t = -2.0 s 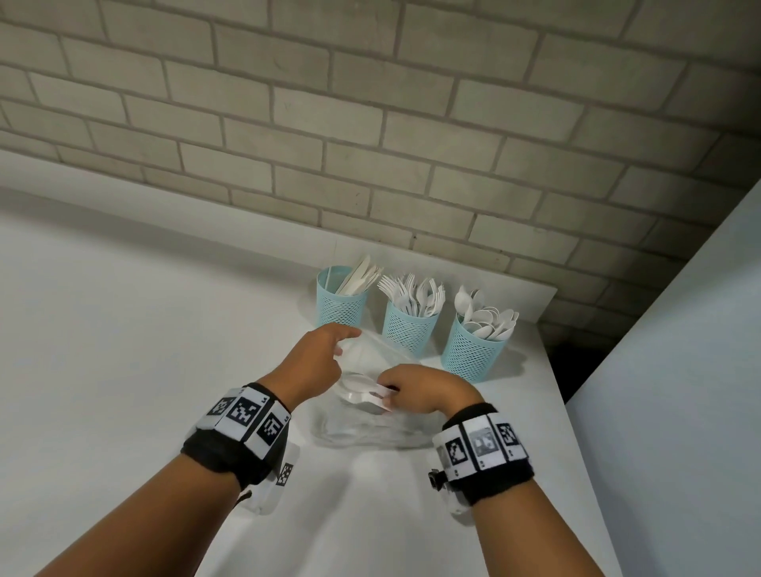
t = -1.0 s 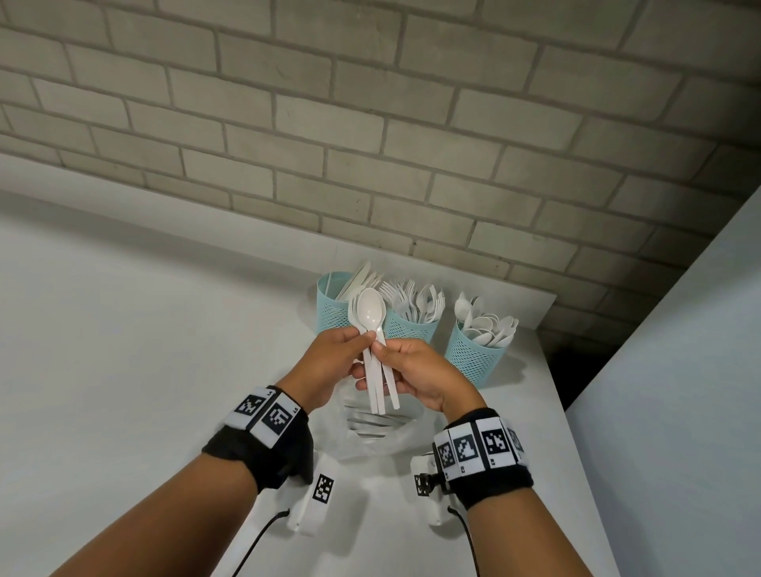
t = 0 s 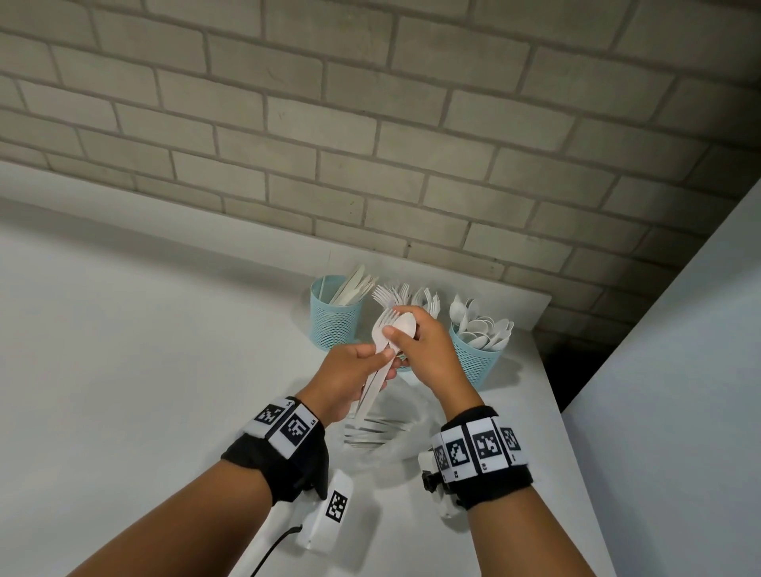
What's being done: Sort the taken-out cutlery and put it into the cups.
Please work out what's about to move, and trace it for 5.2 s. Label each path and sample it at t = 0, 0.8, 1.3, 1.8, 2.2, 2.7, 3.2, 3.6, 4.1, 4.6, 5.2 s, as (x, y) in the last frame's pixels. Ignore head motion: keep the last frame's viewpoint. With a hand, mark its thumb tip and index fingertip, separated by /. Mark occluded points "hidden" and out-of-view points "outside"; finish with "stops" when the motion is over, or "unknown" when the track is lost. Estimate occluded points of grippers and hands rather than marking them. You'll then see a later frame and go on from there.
clear plastic bag: (380, 435) (380, 435) (380, 435) (380, 435) (369, 425) (349, 433) (350, 433) (351, 435) (354, 429) (366, 426) (363, 443)
white plastic spoon: (392, 347) (476, 322) hidden hidden hidden hidden hidden hidden hidden hidden hidden
white plastic fork: (378, 357) (382, 348) (393, 344) (439, 289) hidden hidden hidden hidden hidden hidden hidden
bunch of white plastic forks: hidden hidden hidden hidden hidden hidden (352, 410) (351, 404) (354, 404) (373, 376) (380, 330)
bunch of white plastic knives: hidden hidden hidden hidden hidden hidden hidden hidden hidden (386, 372) (392, 343)
left hand: (392, 348)/(399, 352) (383, 344)/(401, 355) (390, 344)/(406, 347) (357, 389)/(348, 351) (327, 385)/(333, 378) (322, 400)/(331, 376) (327, 394)/(338, 372) (326, 392)/(334, 367) (327, 383)/(337, 366) (314, 351)/(328, 346) (393, 348)/(407, 366)
right hand: (387, 328)/(389, 310) (492, 295)/(487, 293) (393, 300)/(388, 292) (463, 258)/(459, 261) (410, 307)/(408, 289) (352, 427)/(344, 404) (348, 423)/(356, 425) (347, 421)/(357, 416) (360, 425)/(372, 420) (372, 377)/(366, 377) (383, 316)/(370, 311)

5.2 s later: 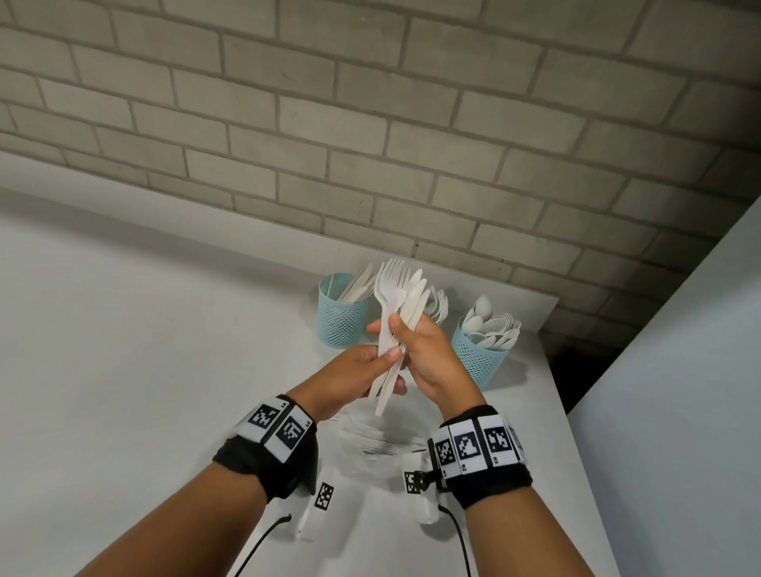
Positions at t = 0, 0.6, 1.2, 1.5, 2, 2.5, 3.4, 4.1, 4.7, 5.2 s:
bunch of white plastic forks: (388, 327) (367, 339) (358, 340) (337, 333) (308, 306) (306, 311) (325, 322) (360, 338) (386, 338) (472, 273)
bunch of white plastic knives: (400, 340) (385, 357) (386, 351) (382, 344) (383, 238) (366, 256) hidden hidden hidden hidden
left hand: (401, 344)/(414, 363) (388, 349)/(399, 352) (378, 355)/(385, 352) (357, 339)/(366, 345) (313, 307)/(332, 321) (301, 313)/(323, 318) (333, 324)/(344, 326) (360, 332)/(376, 340) (378, 337)/(390, 371) (369, 377)/(365, 377)
right hand: (391, 313)/(378, 308) (384, 321)/(364, 322) (385, 321)/(372, 311) (387, 312)/(381, 310) (388, 222)/(388, 213) (361, 254)/(359, 239) (330, 264)/(356, 245) (370, 296)/(366, 291) (381, 310)/(382, 304) (488, 249)/(499, 248)

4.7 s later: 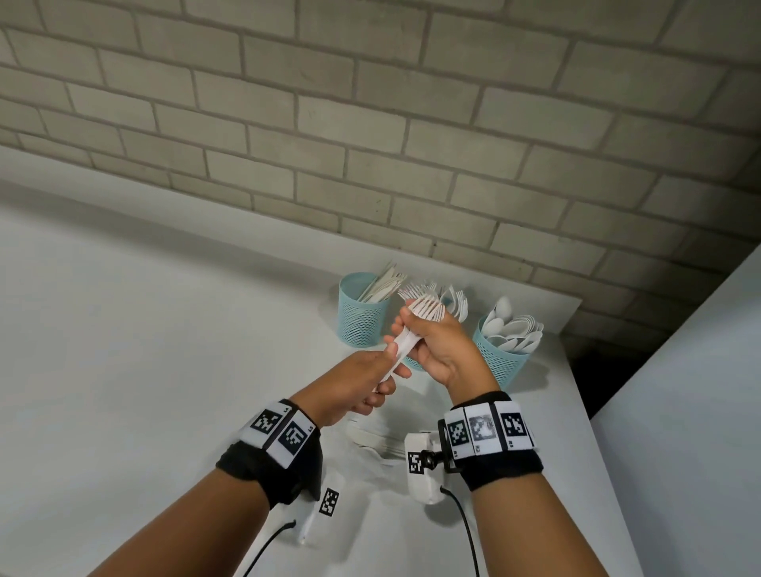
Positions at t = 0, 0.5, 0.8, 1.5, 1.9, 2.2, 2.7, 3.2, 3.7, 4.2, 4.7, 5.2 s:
clear plastic bag: (380, 443) (380, 443) (380, 443) (394, 442) (377, 454) (378, 452) (382, 455) (382, 442) (403, 453) stops
bunch of white plastic forks: (405, 340) (494, 275) (470, 296) hidden hidden hidden hidden hidden hidden hidden hidden hidden
few white plastic forks: hidden hidden hidden hidden hidden hidden hidden (390, 417) (432, 341) (408, 347) (397, 340) (400, 335)
white plastic spoon: hidden hidden hidden hidden hidden hidden hidden hidden hidden hidden (409, 343) (425, 347)
left hand: (398, 340)/(410, 374) (388, 379)/(384, 379) (385, 396)/(377, 386) (339, 392)/(369, 399) (345, 396)/(365, 375) (350, 394)/(374, 373) (355, 395)/(379, 374) (344, 387)/(368, 369) (411, 364)/(407, 368) (421, 358)/(427, 370) (403, 347)/(418, 351) (398, 348)/(412, 356)
right hand: (400, 312)/(402, 305) (512, 250)/(523, 249) (479, 269)/(485, 269) (429, 292)/(431, 275) (380, 421)/(366, 421) (380, 434)/(375, 422) (370, 441)/(378, 426) (396, 438)/(404, 425) (419, 327)/(401, 332) (402, 329)/(374, 338) (406, 332)/(389, 324) (423, 328)/(458, 298)

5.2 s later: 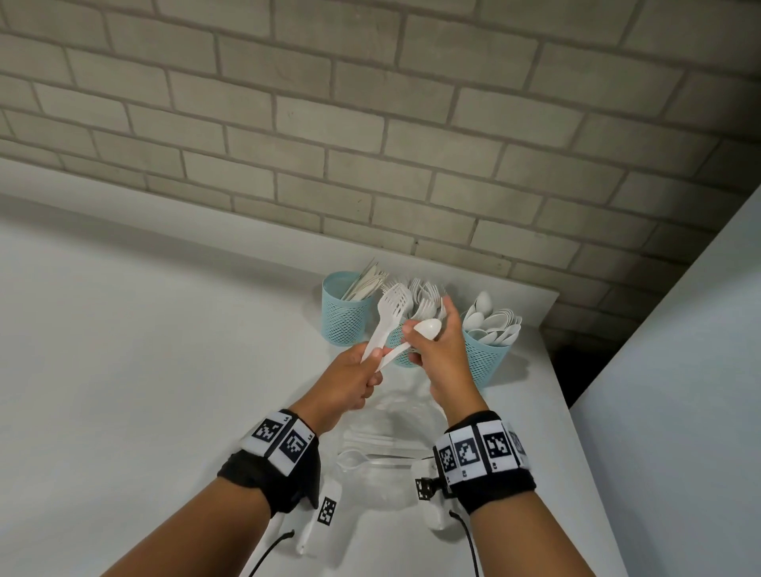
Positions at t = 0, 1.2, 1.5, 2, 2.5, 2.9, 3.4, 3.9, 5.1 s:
clear plastic bag: (383, 450) (383, 450) (383, 450) (383, 450) (382, 443) (375, 457) (367, 455) (372, 444) (379, 442)
few white plastic forks: (382, 331) (404, 333) (405, 332) (457, 279) hidden hidden hidden hidden hidden
bunch of white plastic spoons: hidden hidden hidden hidden hidden hidden hidden (373, 407) (378, 347)
left hand: (381, 344)/(394, 351) (391, 333)/(411, 356) (393, 334)/(403, 370) (393, 397)/(377, 358) (352, 384)/(374, 384) (338, 395)/(365, 397) (346, 412)/(374, 383) (329, 396)/(363, 375) (385, 354)/(399, 359)
right hand: (405, 324)/(438, 294) (468, 296)/(479, 281) (395, 306)/(401, 295) (481, 246)/(479, 251) (412, 302)/(407, 286) (378, 426)/(361, 423) (372, 457)/(366, 428) (376, 437)/(377, 428) (383, 326)/(360, 332)

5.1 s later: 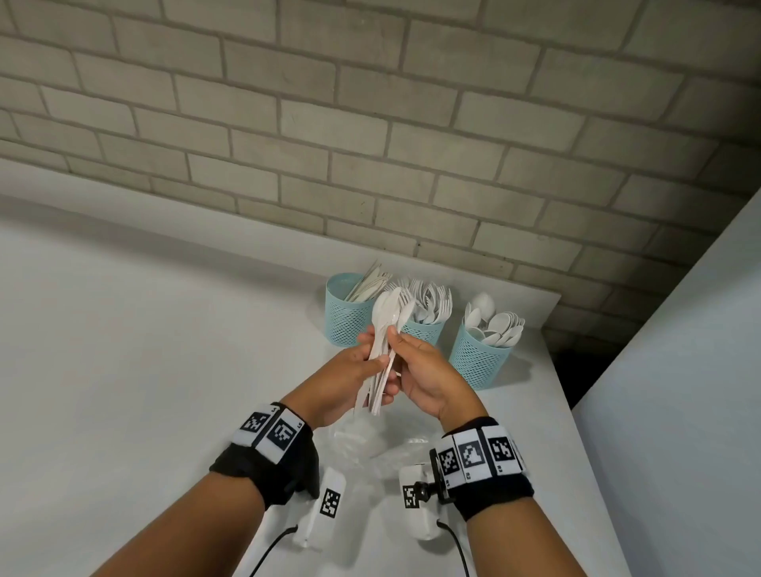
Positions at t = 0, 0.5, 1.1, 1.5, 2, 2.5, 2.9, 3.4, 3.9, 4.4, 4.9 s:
bunch of white plastic spoons: (382, 347) (390, 356) (399, 356) (413, 351) (549, 276) (526, 293) (535, 283) (535, 287) (484, 323) hidden hidden
white plastic knife: hidden (373, 344) (380, 344) (387, 350) (386, 338) (379, 335) (380, 332) (381, 335) (383, 336) (376, 334) (383, 298)
left hand: (390, 355)/(404, 360) (382, 350)/(400, 357) (387, 348)/(402, 370) (392, 360)/(406, 373) (384, 356)/(399, 371) (377, 350)/(391, 367) (377, 350)/(390, 368) (378, 354)/(392, 370) (380, 356)/(394, 370) (367, 334)/(389, 359) (367, 338)/(343, 327)
right hand: (387, 327)/(364, 333) (385, 341)/(381, 341) (387, 341)/(376, 339) (412, 334)/(402, 333) (547, 259)/(542, 260) (506, 279)/(525, 264) (534, 259)/(520, 260) (536, 259)/(522, 255) (500, 276)/(500, 264) (463, 266)/(461, 256) (406, 267)/(412, 240)

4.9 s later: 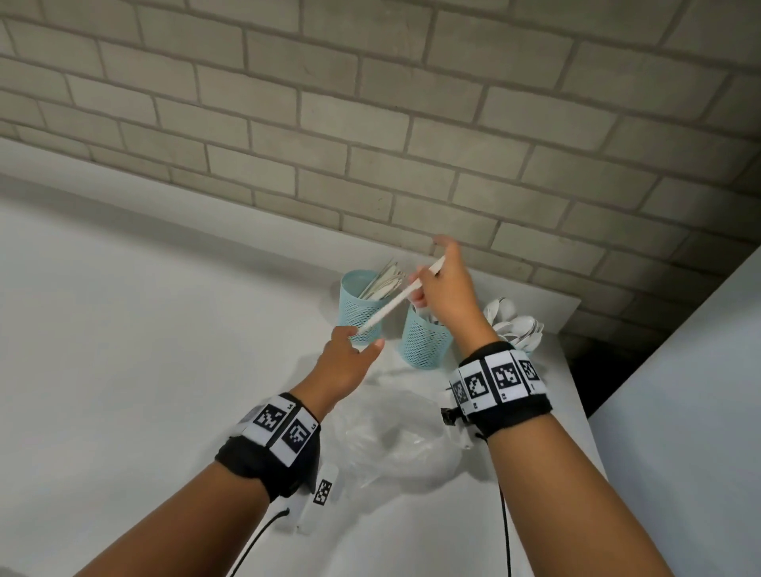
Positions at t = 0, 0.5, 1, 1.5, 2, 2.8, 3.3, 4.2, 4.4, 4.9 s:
clear plastic bag: (392, 438) (392, 438) (389, 451) (372, 429) (374, 432) (376, 416) (394, 424) stops
white plastic knife: (400, 297) (372, 291) hidden hidden hidden hidden hidden hidden hidden hidden
pair of white plastic forks: hidden hidden hidden hidden (369, 438) (377, 415) (423, 356) (412, 359) (415, 356) (470, 276)
white plastic knife: hidden hidden hidden hidden hidden hidden (426, 340) (387, 355) (386, 344) (357, 257)
left hand: (382, 337)/(358, 325) (345, 409)/(370, 408) (367, 444)/(375, 385) (324, 451)/(350, 373) (338, 471)/(355, 365) (325, 424)/(357, 350) (374, 425)/(360, 382) (388, 371)/(393, 366) (376, 362)/(390, 351) (365, 270)/(368, 244)
right hand: (424, 267)/(431, 239) (385, 289)/(374, 271) (391, 352)/(377, 368) (395, 464)/(390, 384) (381, 456)/(385, 412) (381, 422)/(378, 416) (421, 329)/(415, 319) (418, 325)/(414, 324) (424, 327)/(419, 321) (493, 257)/(498, 251)

